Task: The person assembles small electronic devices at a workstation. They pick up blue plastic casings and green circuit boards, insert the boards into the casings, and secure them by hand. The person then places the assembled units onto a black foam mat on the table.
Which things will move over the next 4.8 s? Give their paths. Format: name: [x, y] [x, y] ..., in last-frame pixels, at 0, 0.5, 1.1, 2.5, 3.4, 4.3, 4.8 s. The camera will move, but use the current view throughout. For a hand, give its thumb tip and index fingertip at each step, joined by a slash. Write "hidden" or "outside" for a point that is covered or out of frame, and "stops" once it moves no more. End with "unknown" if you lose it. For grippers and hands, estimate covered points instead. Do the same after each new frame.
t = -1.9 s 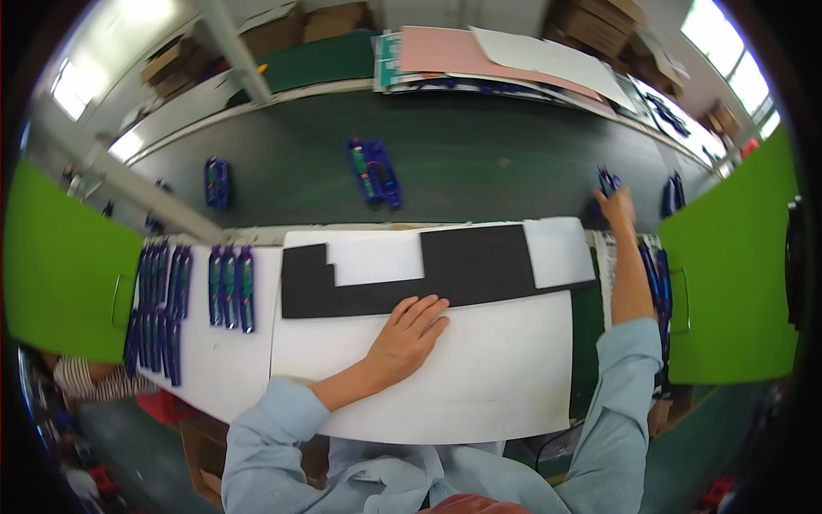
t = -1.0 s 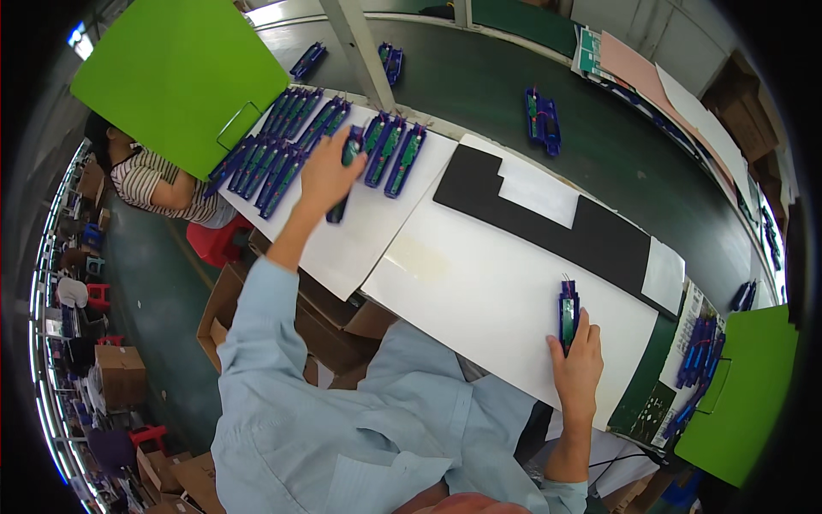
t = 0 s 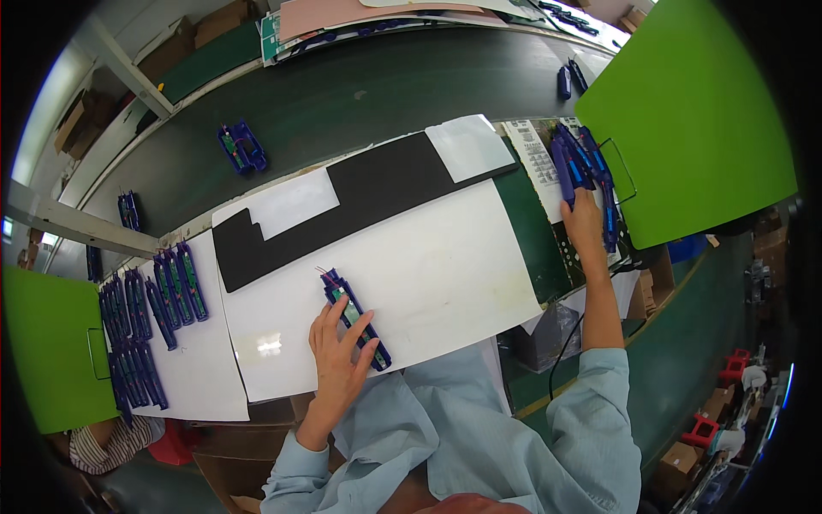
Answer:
blue casing with battery: [564, 173] [370, 305] [371, 317] [375, 295] [375, 298] [375, 312] [374, 310]
small black foam pad: hidden hidden [435, 146] [384, 321] [378, 318] hidden hidden
left hand: [373, 343]/[369, 317] [367, 342]/[363, 311] [434, 225]/[435, 189] [393, 366]/[391, 346] [398, 367]/[391, 343] [348, 301]/[349, 294] [358, 323]/[351, 314]
right hand: [563, 202]/[575, 193] [377, 373]/[384, 346] [426, 133]/[420, 121] [388, 310]/[384, 285] [406, 282]/[401, 257] [362, 298]/[359, 292] [365, 307]/[364, 301]

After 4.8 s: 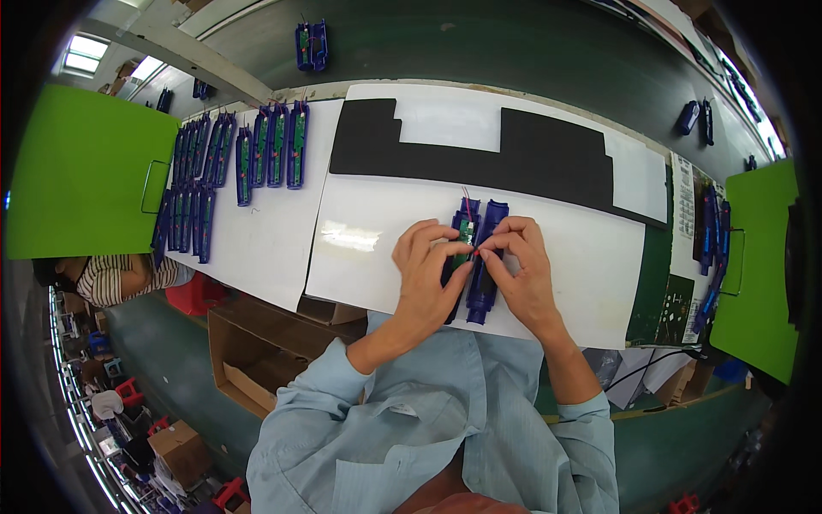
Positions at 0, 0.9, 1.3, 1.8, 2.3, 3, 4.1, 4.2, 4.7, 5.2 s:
blue casing with green circuit board: [460, 251] [463, 252] [464, 252] [463, 255] [460, 254] [452, 260] outside stops
blue casing with battery: [487, 262] [480, 282] [481, 284] [483, 284] [474, 285] [473, 292] [504, 11] stops
blue casing with green circuit board: [708, 122] [708, 122] [708, 122] [708, 122] [708, 122] [708, 122] [673, 88] [669, 88] [637, 78] [543, 225]
blue casing with green circuit board: [688, 118] [688, 118] [688, 118] [688, 118] [688, 118] [688, 118] [688, 118] [688, 118] [664, 62] [455, 243]
left hand: [467, 267]/[467, 255] [451, 294]/[462, 283] [451, 296]/[462, 283] [459, 330]/[461, 306] [458, 329]/[460, 304] [446, 318]/[460, 300] [563, 213]/[574, 203] [564, 214]/[575, 204] [570, 201]/[579, 192] [450, 230]/[434, 200]
right hand: [484, 256]/[487, 250] [472, 275]/[468, 264] [471, 272]/[469, 265] [469, 274]/[473, 271] [469, 280]/[466, 274] [492, 287]/[519, 245] [652, 94]/[673, 93] [653, 95]/[674, 93] [609, 74]/[627, 73] [511, 252]/[540, 215]

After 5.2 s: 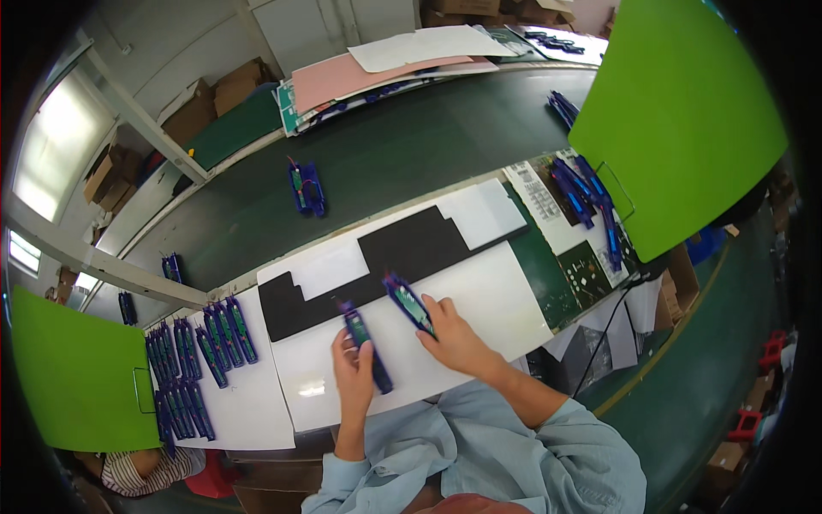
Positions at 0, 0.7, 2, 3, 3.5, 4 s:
blue casing with green circuit board: [411, 306] [392, 339] [402, 353] [408, 342] stops
blue casing with green circuit board: [367, 350] [346, 364] stops
blue casing with battery: [570, 193] [570, 186] [422, 347] [430, 340] stops
small black foam pad: hidden [458, 238] [449, 230] [435, 355] stops
left hand: [367, 343]/[349, 327] [421, 382]/[412, 357] [451, 271]/[439, 227] [440, 400]/[439, 381] stops
right hand: [416, 333]/[420, 296] [577, 206]/[586, 192] [451, 227]/[448, 215] [438, 346]/[438, 341] [431, 349]/[431, 342] [422, 332]/[425, 319]

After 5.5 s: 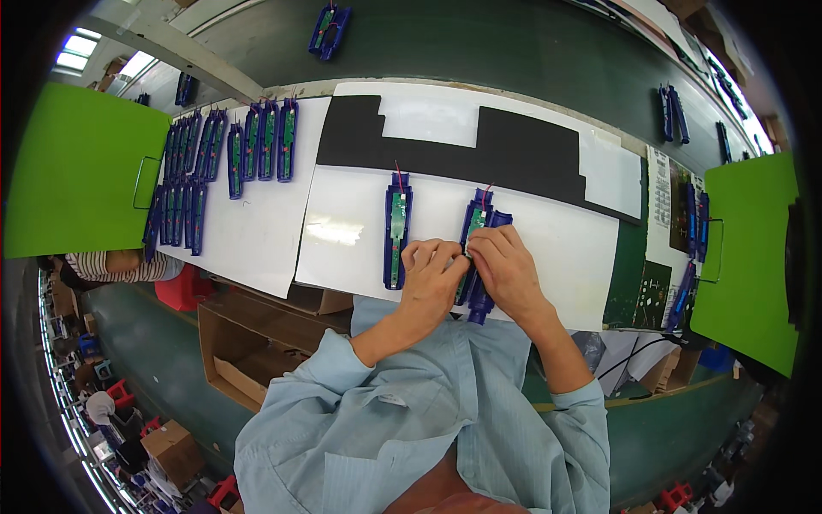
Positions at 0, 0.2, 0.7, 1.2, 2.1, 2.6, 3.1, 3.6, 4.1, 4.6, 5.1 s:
blue casing with green circuit board: [473, 240] [473, 241] [478, 246] [480, 248] [492, 245] [490, 244] [479, 245] [448, 41] [418, 38] stops
blue casing with green circuit board: [397, 231] [397, 231] [397, 231] [397, 231] [397, 231] [397, 231] [397, 231] [397, 231] [396, 235] [434, 247] [440, 273]
blue casing with battery: [489, 269] [492, 268] [496, 277] [499, 278] [507, 285] [507, 285] [498, 284] [469, 58] [434, 51] stops
blue casing with battery: [690, 217] [690, 217] [690, 217] [690, 217] [690, 217] [690, 217] [690, 217] [690, 217] [695, 209] [516, 253] [467, 287]
left hand: [462, 270]/[466, 263] [464, 275]/[467, 264] [464, 317]/[472, 290] [466, 317]/[475, 291] [471, 318]/[480, 289] [472, 316]/[479, 289] [468, 315]/[476, 293] [467, 82]/[475, 60] [395, 237]/[394, 216] [443, 280]/[433, 240] [544, 230]/[557, 197]
right hand: [473, 255]/[472, 246] [476, 252]/[477, 245] [478, 260]/[484, 257] [482, 260]/[487, 256] [487, 263]/[493, 258] [484, 265]/[486, 258] [495, 303]/[518, 246] [496, 79]/[504, 64] [688, 220]/[701, 221] [494, 269]/[522, 236] [581, 184]/[588, 166]

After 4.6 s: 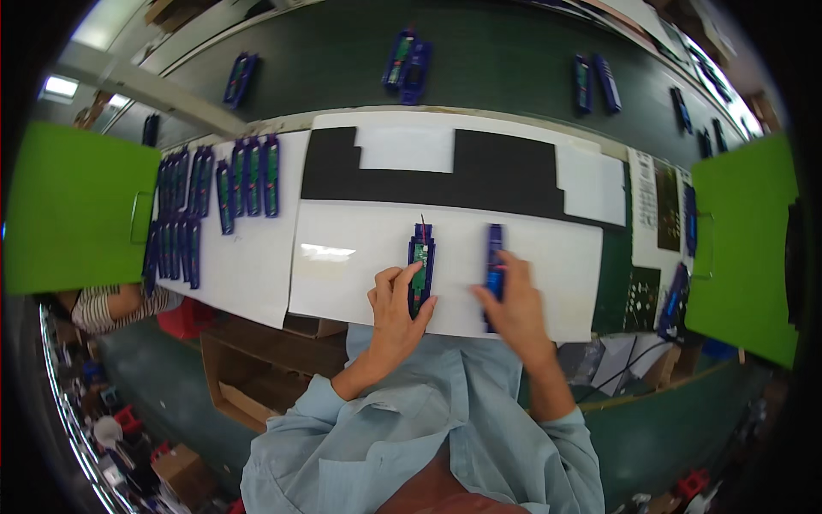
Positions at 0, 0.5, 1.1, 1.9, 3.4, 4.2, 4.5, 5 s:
blue casing with green circuit board: [420, 270] [428, 294] [428, 294] [439, 268] [427, 279] [431, 271] [433, 270] [438, 272]
blue casing with battery: [495, 275] [445, 314] [445, 314] [458, 281] [449, 296] stops
small black foam pad: [560, 202] [560, 202] [561, 211] [457, 303] hidden hidden hidden hidden
left hand: [430, 302]/[417, 265] [524, 247]/[535, 215] [537, 216]/[539, 181] [451, 344]/[458, 328] [430, 273]/[444, 267] [419, 302]/[420, 290] [423, 299]/[423, 292] [432, 341]/[425, 318]
right hand: [478, 288]/[504, 254] [562, 196]/[568, 177] [569, 208]/[572, 200] [465, 292]/[466, 285] [443, 280]/[447, 274] [432, 284]/[432, 277] [430, 282]/[429, 276] [433, 289]/[438, 286]

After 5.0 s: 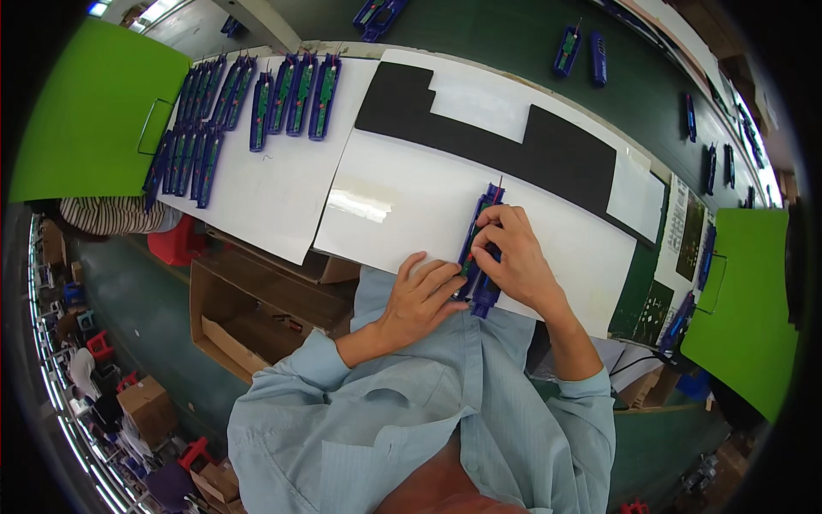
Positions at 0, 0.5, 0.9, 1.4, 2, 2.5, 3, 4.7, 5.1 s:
blue casing with green circuit board: [479, 238] [479, 237] [480, 235] [493, 196] outside stops
blue casing with battery: [493, 265] [493, 263] [497, 264] [528, 229] outside stops
blue casing with green circuit board: [566, 51] [566, 51] [566, 51] [566, 51] [566, 51] [503, 30] [203, 155] [265, 114] [265, 114]
blue casing with green circuit board: [598, 59] [598, 59] [598, 59] [598, 59] [562, 34] [543, 42] [357, 88] [332, 95] [332, 95]
blue casing with battery: [690, 117] [690, 117] [690, 117] [690, 117] [690, 117] [690, 117] [690, 117] [696, 93] [687, 135]
left hand: [462, 308]/[462, 281] [462, 307]/[462, 281] [462, 306]/[463, 281] [460, 271]/[466, 253] [509, 52]/[513, 35] [494, 63]/[497, 47] [240, 183]/[233, 166] [442, 192]/[452, 152] [508, 214]/[507, 176]
right hand: [479, 252]/[486, 250] [480, 255]/[483, 252] [484, 256]/[483, 245] [494, 262]/[509, 213] [548, 42]/[571, 38] [545, 60]/[542, 65] [374, 114]/[381, 107] [658, 106]/[675, 114] [605, 133]/[619, 131]

